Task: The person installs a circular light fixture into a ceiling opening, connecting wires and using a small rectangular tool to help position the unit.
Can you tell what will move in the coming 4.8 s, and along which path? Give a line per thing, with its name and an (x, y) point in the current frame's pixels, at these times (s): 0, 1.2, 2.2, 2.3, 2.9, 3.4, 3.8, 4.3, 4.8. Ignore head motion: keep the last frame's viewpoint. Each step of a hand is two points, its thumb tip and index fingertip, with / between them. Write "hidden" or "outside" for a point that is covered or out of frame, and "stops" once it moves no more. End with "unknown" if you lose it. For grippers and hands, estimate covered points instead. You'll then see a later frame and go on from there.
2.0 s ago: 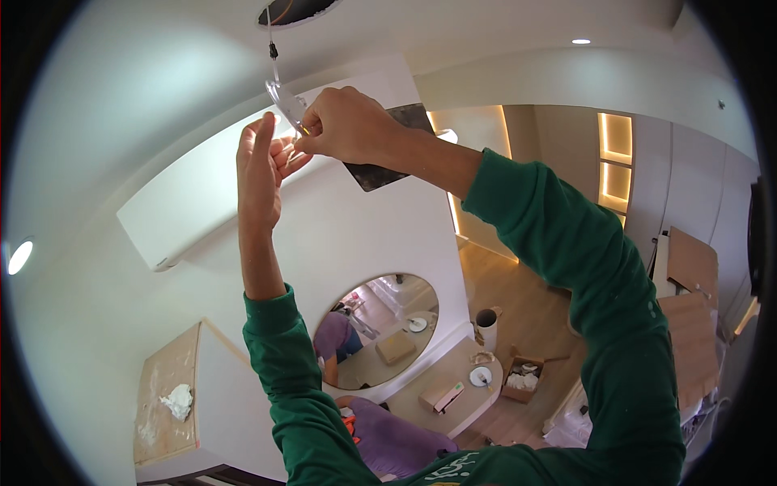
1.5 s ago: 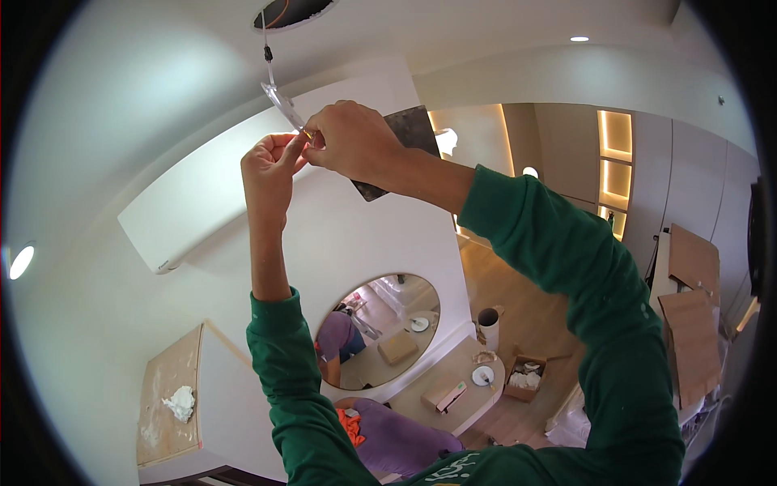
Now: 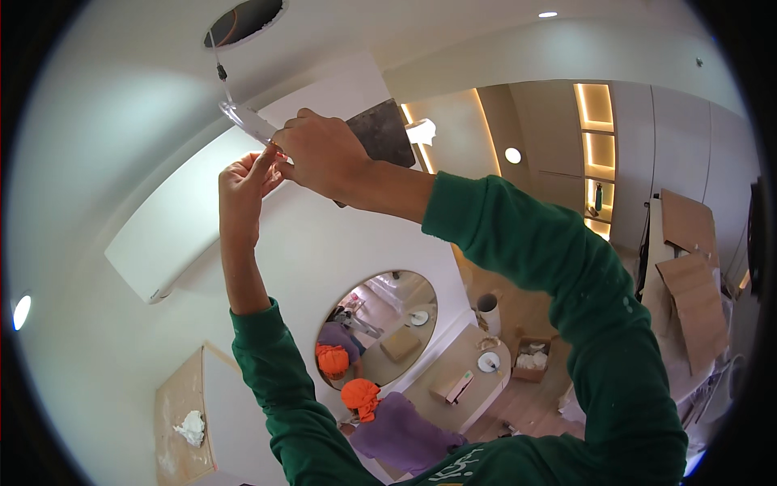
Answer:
round white LED downlight: (251, 122) (255, 120) (253, 118) (256, 116) (264, 127) (257, 136) (272, 130) hidden hidden
dark rectangular metal scraper: (374, 143) (372, 137) (375, 134) (378, 133) (390, 128) (399, 125) (526, 355) (560, 457) (568, 470)
thin strip of masking tape: hidden (259, 153) (198, 112) (195, 109) hidden hidden hidden hidden hidden
left hand: (271, 143)/(278, 159) (250, 157)/(265, 156) (182, 102)/(193, 111) (178, 100)/(188, 112) (212, 181)/(224, 182) (433, 328)/(438, 337) (489, 355)/(505, 360) (554, 390)/(555, 419) (559, 412)/(560, 419)
right hand: (283, 168)/(286, 152) (279, 165)/(287, 138) (284, 142)/(289, 129) (287, 140)/(292, 129) (301, 131)/(307, 121) (305, 128)/(314, 119) (376, 237)/(380, 207) (546, 422)/(548, 422) (563, 430)/(563, 430)

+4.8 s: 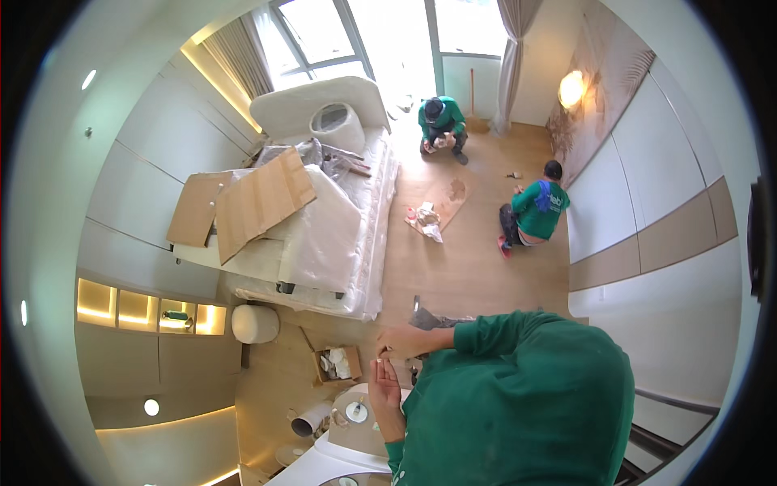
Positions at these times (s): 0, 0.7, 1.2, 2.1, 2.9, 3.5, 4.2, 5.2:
dark rectangular metal scraper: (424, 322) (416, 310) (398, 358) (381, 360) (382, 378) (377, 395) (353, 403) (339, 408)
left hand: (368, 365)/(375, 359) (370, 356)/(372, 345) (370, 358)/(375, 350) (362, 370)/(368, 361) (357, 360)/(347, 355) (370, 374)/(343, 357) (326, 388)/(315, 383) (301, 401)/(304, 394)
right hand: (384, 356)/(384, 355) (377, 352)/(372, 348) (359, 321)/(357, 327) (379, 273)/(368, 275) (354, 362)/(353, 362) (372, 374)/(374, 375) (423, 290)/(423, 295) (448, 286)/(445, 290)

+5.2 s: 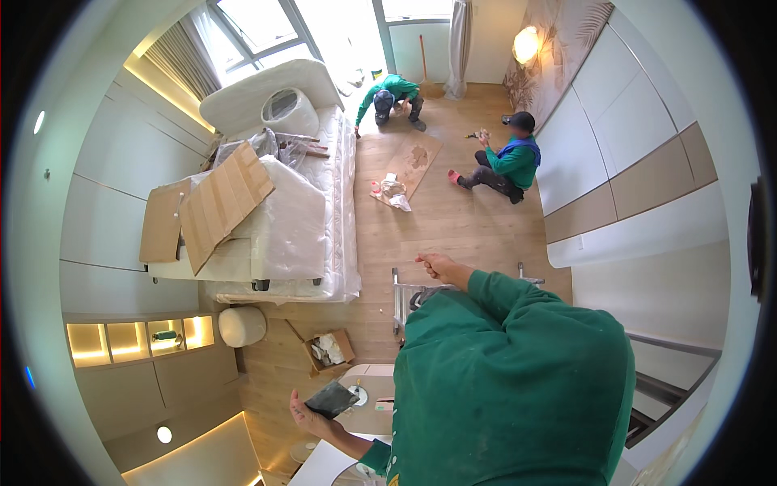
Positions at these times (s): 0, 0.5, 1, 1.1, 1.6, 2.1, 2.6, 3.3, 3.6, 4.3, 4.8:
dark rectangular metal scraper: (330, 400) (327, 400) (329, 403) (329, 403) (330, 403) (325, 405) (333, 394) (317, 424) outside hidden hidden
left hand: (292, 400)/(294, 391) (289, 401)/(292, 391) (290, 407)/(296, 397) (290, 407)/(296, 397) (290, 406)/(296, 395) (285, 411)/(291, 398) (295, 409)/(302, 395) (324, 453)/(318, 434) outside unknown
right hand: (419, 256)/(416, 261) (419, 259)/(417, 262) (415, 255)/(416, 259) (416, 255)/(417, 259) (413, 260)/(413, 263) (394, 264)/(391, 265) (327, 310)/(322, 306) (312, 405)/(303, 410) (301, 483)/outside unknown

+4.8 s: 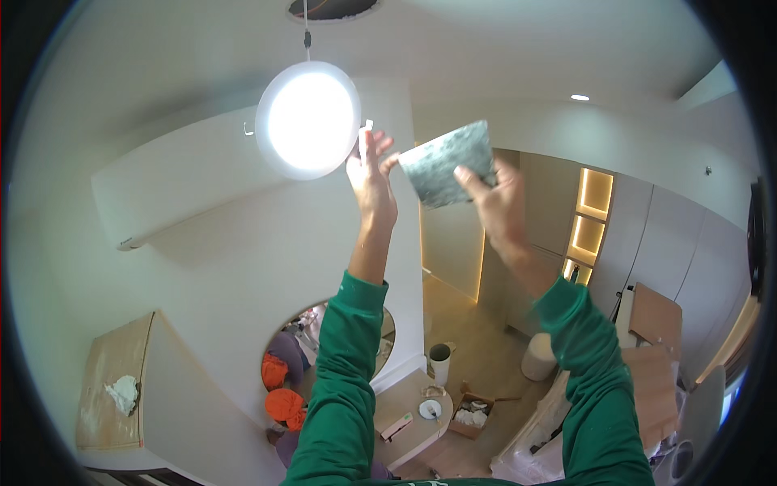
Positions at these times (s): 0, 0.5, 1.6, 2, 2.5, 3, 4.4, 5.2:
round white LED downlight: (308, 120) (299, 119) (308, 119) (304, 117) (305, 117) (306, 114) (311, 106) (318, 104)
dark rectangular metal scraper: (448, 164) (394, 127) (383, 110) (473, 108) (431, 131) (428, 124) (450, 92) (418, 37)
thin strip of masking tape: hidden hidden hidden hidden hidden hidden (375, 66) (349, 13)
left hand: (362, 131)/(369, 124) (348, 118)/(357, 105) (355, 121)/(354, 109) (352, 121)/(355, 110) (361, 125)/(361, 113) (362, 126)/(367, 116) (362, 128)/(372, 123) (363, 127)/(371, 122)
right hand: (463, 166)/(459, 164) (409, 135)/(383, 100) (398, 119)/(382, 89) (467, 56)/(452, 60) (373, 91)/(379, 90) (373, 81)/(378, 92) (387, 57)/(393, 58) outside

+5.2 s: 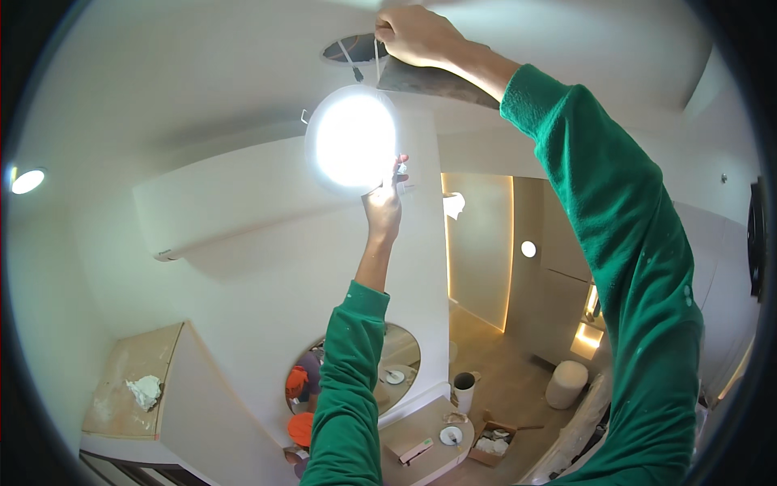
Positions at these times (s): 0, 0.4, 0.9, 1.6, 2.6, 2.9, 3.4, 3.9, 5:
round white LED downlight: (354, 140) (352, 145) (343, 145) (344, 140) (344, 140) (348, 137) (370, 133) (377, 126) (370, 113)
dark rectangular metal scraper: (437, 79) (429, 65) (474, 115) (436, 101) (440, 106) (433, 88) (438, 64) (455, 51) (422, 106)
thin strip of masking tape: (378, 58) (332, 26) (387, 81) (387, 99) hidden hidden hidden hidden hidden
left hand: (392, 160)/(399, 155) (385, 164)/(390, 157) (383, 164)/(390, 159) (386, 166)/(398, 163) (385, 163)/(397, 164) (386, 161)/(395, 162) (390, 157)/(392, 164) (387, 155)/(384, 169) (378, 155)/(381, 158)
right hand: (388, 37)/(384, 38) (380, 4)/(382, 8) (405, 68)/(427, 83) (365, 82)/(382, 76) (383, 77)/(376, 78) (360, 80)/(352, 78) (357, 104)/(345, 102) (367, 87)/(378, 86) (356, 50)/(361, 43)

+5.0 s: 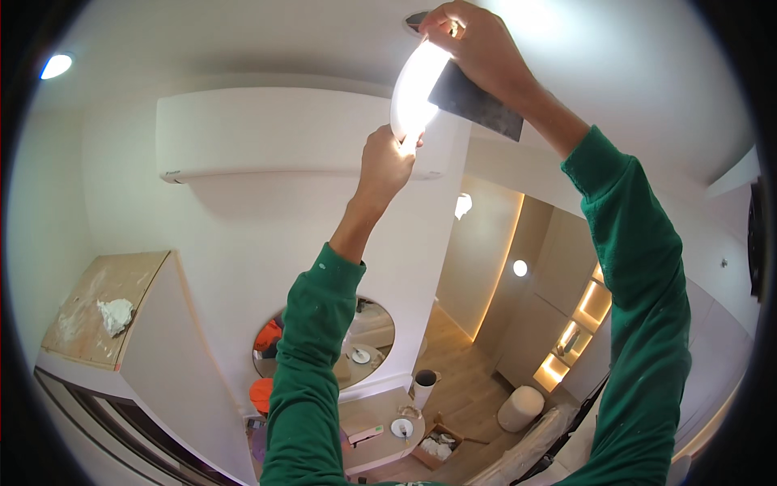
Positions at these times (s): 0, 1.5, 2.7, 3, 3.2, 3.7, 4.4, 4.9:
round white LED downlight: (419, 91) (409, 95) (382, 102) (377, 108) (382, 115) (389, 119) (400, 124) (404, 129)
dark rectangular metal scraper: (476, 100) (477, 103) (471, 125) (462, 118) (456, 114) (454, 123) (459, 141) (452, 125)
thin strip of masking tape: hidden (452, 36) hidden hidden hidden hidden (382, 66) (387, 64)
left hand: (416, 134)/(416, 138) (402, 136)/(406, 137) (394, 139)/(399, 140) (403, 151)/(403, 149) (412, 158)/(407, 154) (354, 91)/(348, 81) (352, 78)/(369, 91) (364, 70)/(375, 94)
right hand: (429, 26)/(434, 22) (477, 24)/(475, 23) (433, 57)/(428, 43) (411, 61)/(400, 45) (394, 64)/(388, 60) (392, 74)/(391, 71) (397, 86)/(381, 81) (383, 92)/(385, 79)

